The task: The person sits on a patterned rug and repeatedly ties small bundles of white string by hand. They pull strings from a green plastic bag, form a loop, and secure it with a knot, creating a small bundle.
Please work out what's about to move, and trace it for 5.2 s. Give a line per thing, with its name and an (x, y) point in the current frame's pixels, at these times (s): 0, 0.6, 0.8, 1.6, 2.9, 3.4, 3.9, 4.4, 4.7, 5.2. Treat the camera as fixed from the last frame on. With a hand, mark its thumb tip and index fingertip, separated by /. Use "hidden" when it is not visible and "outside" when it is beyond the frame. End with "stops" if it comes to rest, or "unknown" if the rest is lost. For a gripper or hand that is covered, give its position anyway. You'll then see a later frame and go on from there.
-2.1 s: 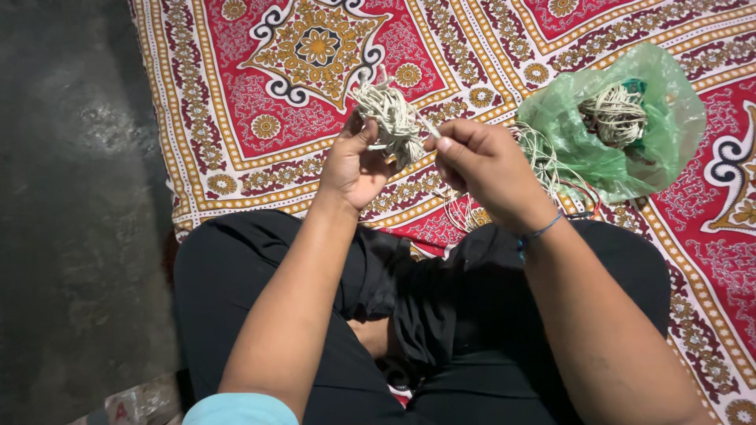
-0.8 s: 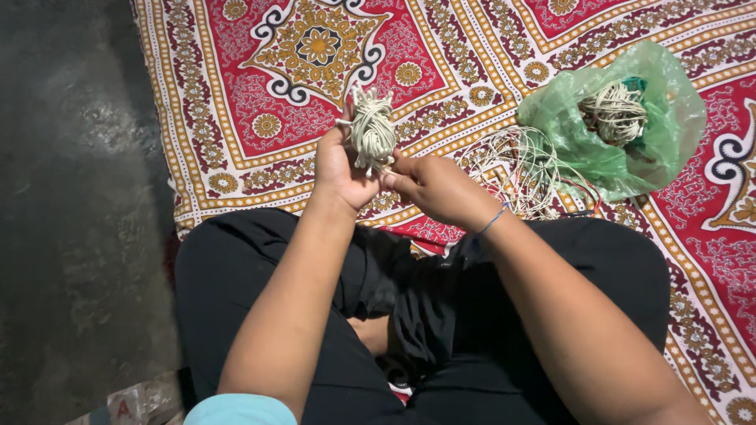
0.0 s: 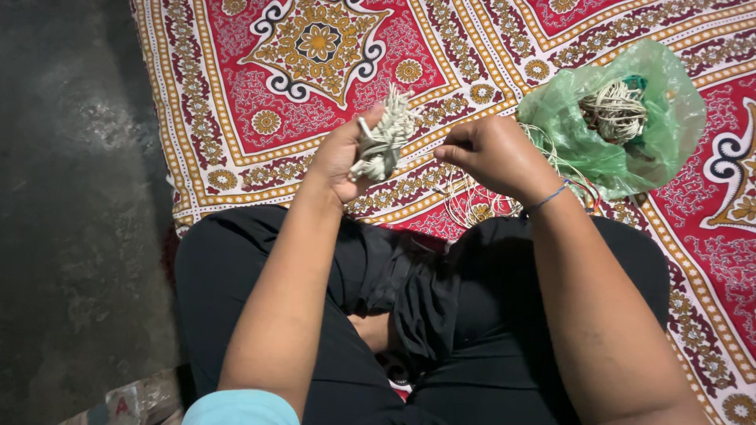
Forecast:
wound bundle of white string: (385, 137) (396, 142) (402, 150) (413, 200) (385, 116) (378, 116) (378, 114) (369, 131) (376, 135) (376, 136)
loose tangled white string: (520, 184) (531, 172) (536, 170) (538, 159) (530, 167) (519, 171) (519, 171) (519, 171) (524, 171) (532, 167)
left hand: (377, 105)/(395, 115) (414, 138)/(383, 119) (421, 150)/(391, 117) (412, 206)/(434, 176) (377, 113)/(373, 99) (353, 116)/(374, 115) (349, 111)/(367, 109) (350, 100)/(379, 111) (366, 101)/(385, 118) (371, 110)/(382, 111)
right hand: (437, 154)/(443, 151) (442, 169)/(444, 159) (440, 170)/(441, 159) (431, 171)/(433, 161) (417, 147)/(423, 172) (382, 183)/(394, 195) (386, 179)/(396, 187) (388, 169)/(405, 172) (404, 169)/(419, 165) (430, 155)/(431, 151)

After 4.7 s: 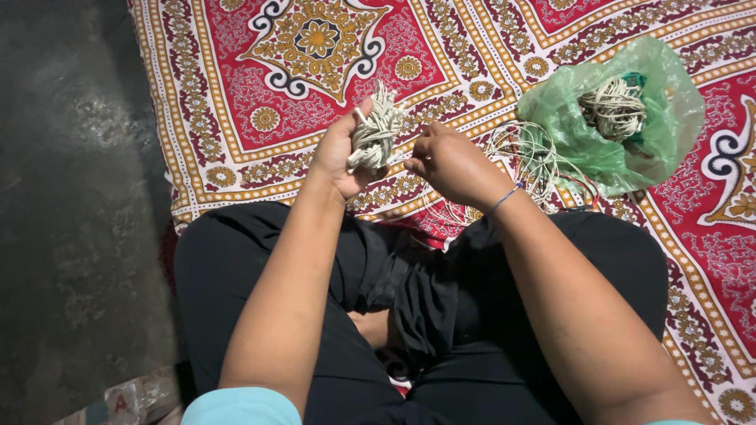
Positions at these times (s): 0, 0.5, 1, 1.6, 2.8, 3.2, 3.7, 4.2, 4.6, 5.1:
wound bundle of white string: (376, 131) (376, 132) (382, 129) (414, 169) (385, 117) (382, 114) (376, 118) (375, 112) (364, 117) (388, 129)
loose tangled white string: (524, 168) (533, 163) (535, 162) (546, 160) (548, 154) (539, 162) (521, 166) (518, 167) (519, 169) (540, 159)
left hand: (366, 97)/(385, 114) (371, 105)/(382, 107) (397, 130)/(373, 100) (422, 184)/(443, 132) (363, 107)/(370, 107) (369, 106)/(376, 100) (364, 105)/(367, 116) (341, 96)/(363, 98) (332, 91)/(361, 98) (381, 105)/(393, 107)
right hand: (405, 165)/(419, 161) (430, 152)/(432, 147) (440, 171)/(436, 165) (440, 164)/(446, 150) (444, 144)/(451, 142) (435, 136)/(445, 158) (379, 181)/(395, 183) (396, 185)/(395, 180) (394, 182)/(389, 180) (444, 148)/(447, 147)

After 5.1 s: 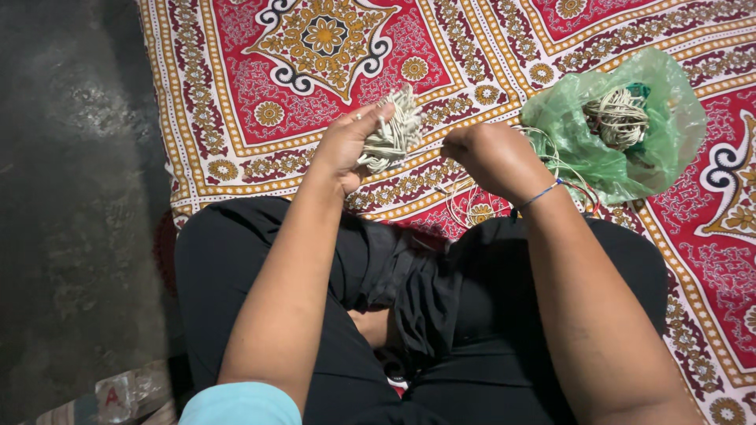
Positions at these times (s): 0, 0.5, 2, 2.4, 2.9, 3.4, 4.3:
wound bundle of white string: (391, 131) (401, 139) (387, 120) (394, 108) (384, 116) (390, 123) (379, 116)
loose tangled white string: (541, 168) (543, 168) (530, 197) (544, 169) (531, 176) stops
left hand: (385, 107)/(397, 110) (413, 133)/(397, 108) (361, 108)/(401, 95) (374, 105)/(380, 93) (372, 116)/(367, 108) (365, 127)/(373, 116) (358, 107)/(378, 105)
right hand: (446, 153)/(449, 151) (436, 165)/(447, 161) (458, 131)/(454, 139) (429, 151)/(427, 164) (410, 155)/(424, 122) (387, 177)/(396, 179) (422, 169)/(415, 168)

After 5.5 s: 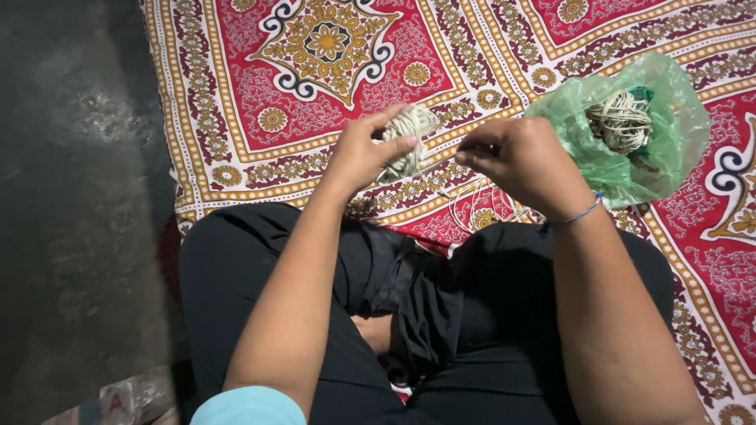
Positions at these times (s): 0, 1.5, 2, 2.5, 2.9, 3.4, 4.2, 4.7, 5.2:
wound bundle of white string: (404, 139) (392, 118) (374, 115) (377, 120) (381, 125) (378, 119) (400, 120) (391, 116) (379, 118)
loose tangled white string: (503, 205) (522, 192) (540, 171) (532, 175) (519, 179) (522, 183) (479, 204) (509, 187) (519, 182)
left hand: (414, 147)/(408, 107) (367, 106)/(386, 89) (358, 100)/(358, 89) (366, 111)/(358, 101) (364, 114)/(363, 121) (361, 108)/(352, 109) (394, 110)/(373, 113) (359, 109)/(365, 114) (354, 95)/(380, 97)
right hand: (458, 160)/(462, 149) (445, 136)/(441, 141) (432, 162)/(440, 160) (426, 165)/(419, 162) (389, 189)/(394, 188) (416, 172)/(423, 177) (482, 133)/(466, 135) (397, 192)/(401, 191) (421, 188)/(414, 179)

